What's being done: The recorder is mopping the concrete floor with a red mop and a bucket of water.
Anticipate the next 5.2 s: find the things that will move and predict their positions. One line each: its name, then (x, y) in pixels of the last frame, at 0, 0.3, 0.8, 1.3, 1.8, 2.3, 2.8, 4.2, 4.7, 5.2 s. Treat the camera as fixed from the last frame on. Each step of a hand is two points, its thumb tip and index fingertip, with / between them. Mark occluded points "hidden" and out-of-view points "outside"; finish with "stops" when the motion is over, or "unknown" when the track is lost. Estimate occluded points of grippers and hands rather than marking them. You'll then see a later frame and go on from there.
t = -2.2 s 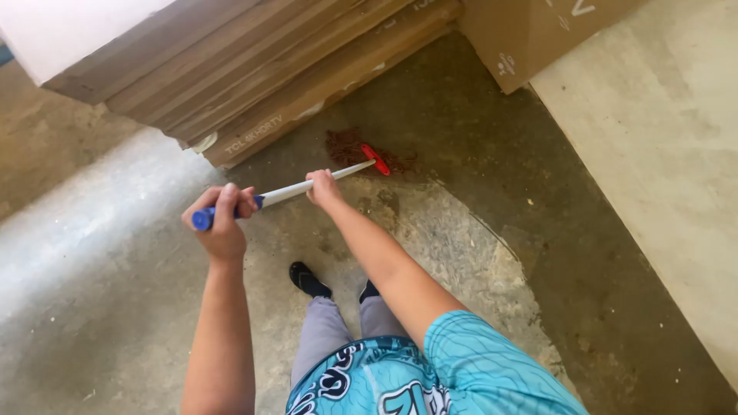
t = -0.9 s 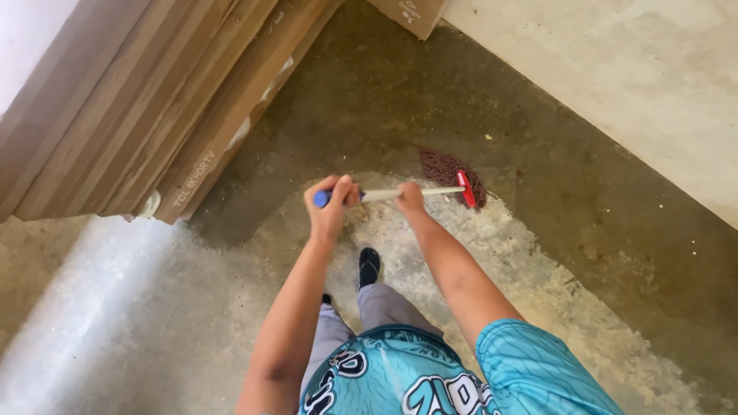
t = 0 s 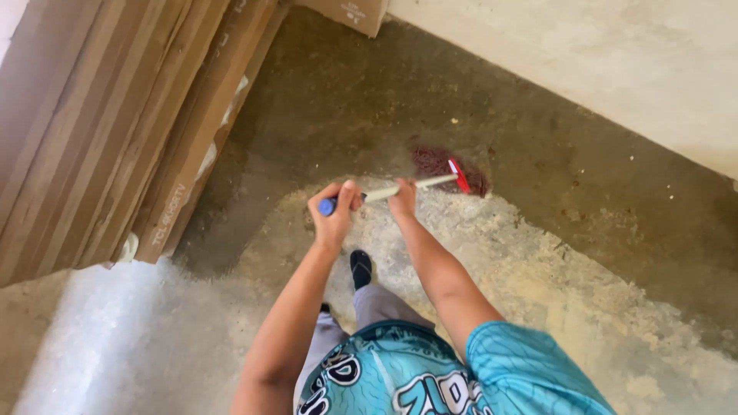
red string mop with white handle: (420, 183) (330, 184) (434, 185) (303, 175) (389, 190) (343, 185) (395, 191) (459, 186) (354, 153) (467, 181)
left hand: (347, 186)/(353, 201) (218, 200)/(233, 215) (360, 183)/(365, 197) (149, 194)/(165, 210) (303, 177)/(307, 195) (206, 150)/(218, 168) (297, 154)/(304, 173) (402, 146)/(402, 162) (235, 136)/(248, 156) (402, 179)/(404, 195)
right hand: (386, 192)/(395, 181) (302, 202)/(301, 199) (400, 193)/(401, 192) (263, 198)/(264, 192) (356, 199)/(357, 196) (306, 190)/(304, 188) (350, 195)/(351, 192) (417, 190)/(429, 177) (318, 168)/(322, 160) (434, 187)/(437, 182)

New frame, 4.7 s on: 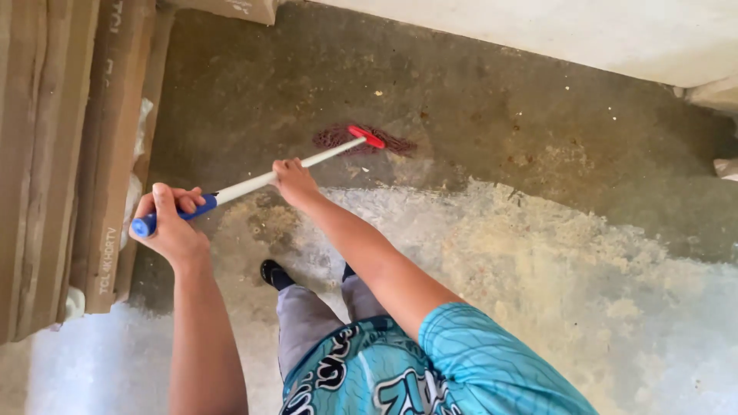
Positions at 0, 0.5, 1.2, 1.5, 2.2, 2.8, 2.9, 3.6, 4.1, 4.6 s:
red string mop with white handle: (308, 161) (432, 161) (398, 190) (473, 198) (476, 201) (407, 167) (449, 171) (356, 180) (444, 185) (442, 182)
left hand: (167, 184)/(188, 200) (360, 180)/(367, 195) (298, 172)/(301, 182) (411, 193)/(411, 207) (410, 219)/(412, 227) (322, 154)/(327, 165) (373, 161)/(375, 171) (254, 206)/(263, 215) (372, 177)/(374, 184) (368, 201)/(373, 206)
right hand: (280, 181)/(282, 171) (403, 170)/(406, 164) (360, 192)/(361, 187) (434, 199)/(433, 196) (436, 207)/(432, 206) (371, 174)/(367, 172) (411, 180)/(411, 176) (314, 200)/(310, 184) (404, 192)/(402, 181) (402, 196)/(394, 182)

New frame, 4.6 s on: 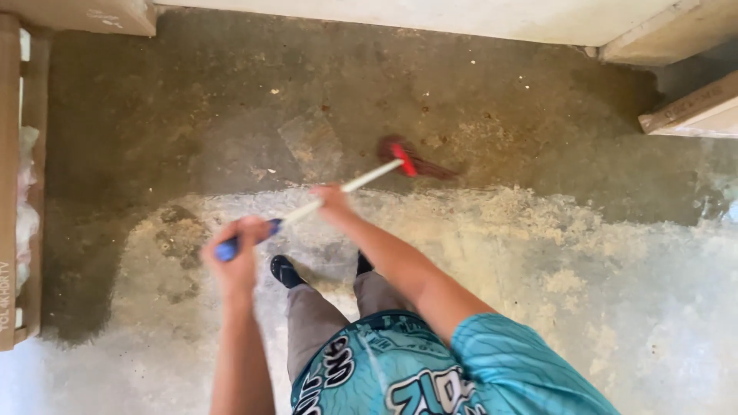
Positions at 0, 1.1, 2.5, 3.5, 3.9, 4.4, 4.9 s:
red string mop with white handle: (347, 188) (326, 175) (418, 201) (439, 209) (341, 210) (453, 209) (349, 205)
left hand: (253, 222)/(260, 227) (216, 201)/(224, 209) (344, 211)/(348, 213) (345, 218)/(354, 232) (207, 243)/(219, 248) (370, 222)/(384, 233) (207, 253)/(229, 261)
right hand: (320, 207)/(309, 194) (295, 193)/(285, 185) (383, 211)/(379, 198) (399, 218)/(393, 214) (307, 229)/(298, 225) (418, 222)/(409, 217) (310, 222)/(299, 214)

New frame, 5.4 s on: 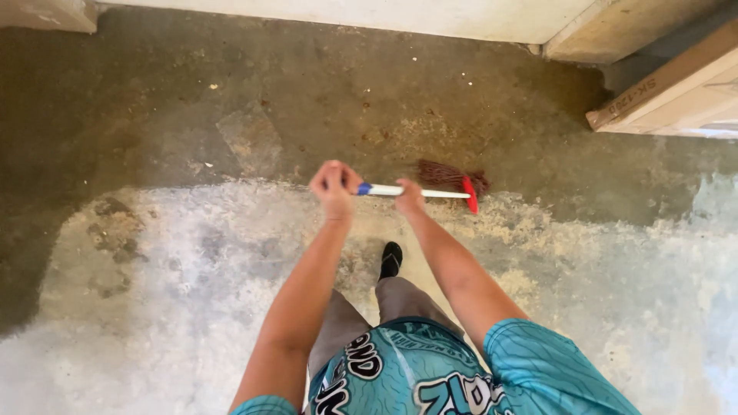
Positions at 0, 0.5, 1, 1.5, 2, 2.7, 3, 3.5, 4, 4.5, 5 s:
red string mop with white handle: (424, 193) (320, 206) (454, 204) (347, 187) (430, 188) (416, 215) (462, 222) (390, 209) (419, 201) (441, 194) (382, 195)
left hand: (329, 162)/(339, 176) (169, 260)/(192, 269) (361, 196)/(370, 210) (204, 225)/(230, 235) (343, 202)/(351, 218) (307, 193)/(318, 202) (376, 213)/(383, 226) (257, 228)/(273, 239) (323, 218)/(332, 225) (350, 200)/(360, 208) (277, 223)/(293, 234)
right hand: (396, 192)/(394, 180) (294, 229)/(285, 220) (421, 212)/(417, 205) (314, 205)/(308, 192) (393, 201)/(399, 187) (379, 218)/(377, 212) (418, 224)/(418, 222) (351, 223)/(345, 220) (381, 210)/(380, 207) (399, 203)/(401, 204) (346, 211)/(337, 208)

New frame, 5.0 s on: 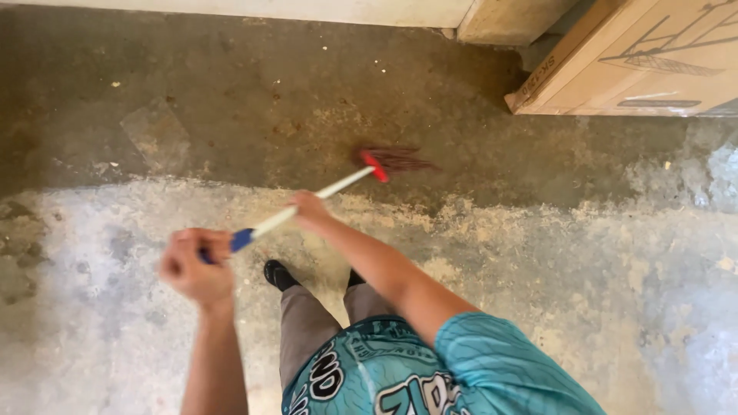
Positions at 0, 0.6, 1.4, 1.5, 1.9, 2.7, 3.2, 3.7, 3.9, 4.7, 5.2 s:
red string mop with white handle: (323, 194) (410, 204) (319, 220) (359, 219) (372, 206) (435, 208) (426, 229) (405, 223) (359, 226) (483, 200) (413, 214)
left hand: (190, 231)/(209, 241) (312, 221)/(324, 230) (148, 259)/(168, 266) (217, 237)/(234, 244) (257, 244)/(269, 253) (352, 221)/(361, 232) (317, 236)/(330, 242) (299, 248)/(308, 257) (223, 264)/(243, 271) (447, 220)/(450, 224) (338, 227)/(349, 236)
right hand: (296, 212)/(286, 209) (379, 213)/(375, 210) (284, 238)/(280, 229) (330, 230)/(322, 215) (344, 224)/(333, 208) (399, 224)/(394, 207) (387, 238)/(381, 216) (363, 237)/(357, 215) (324, 240)/(314, 224) (437, 206)/(441, 204) (362, 232)/(353, 223)

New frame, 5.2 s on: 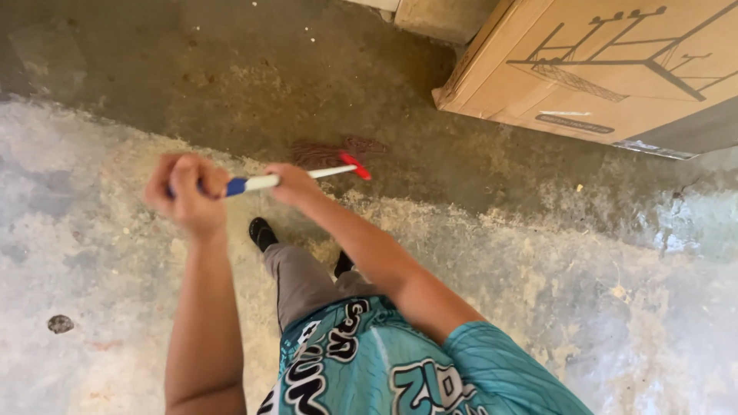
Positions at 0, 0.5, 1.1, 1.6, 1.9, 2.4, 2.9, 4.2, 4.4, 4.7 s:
red string mop with white handle: (314, 174) (418, 171) (285, 158) (434, 170) (362, 159) (405, 185) (378, 190) (285, 188) (322, 180) (423, 187)
left hand: (189, 159)/(204, 171) (356, 171)/(364, 177) (172, 185)/(189, 183) (368, 167)/(375, 172) (268, 170)/(279, 170) (311, 162)/(320, 165) (279, 189)/(288, 189) (140, 224)/(160, 226) (186, 177)/(202, 181) (338, 152)/(346, 160)
right hand: (272, 190)/(264, 180) (386, 182)/(379, 171) (251, 182)/(239, 170) (400, 179)/(394, 168) (326, 178)/(315, 167) (362, 193)/(358, 178) (335, 206)/(328, 189) (238, 214)/(226, 203) (271, 195)/(264, 191) (380, 189)/(370, 179)

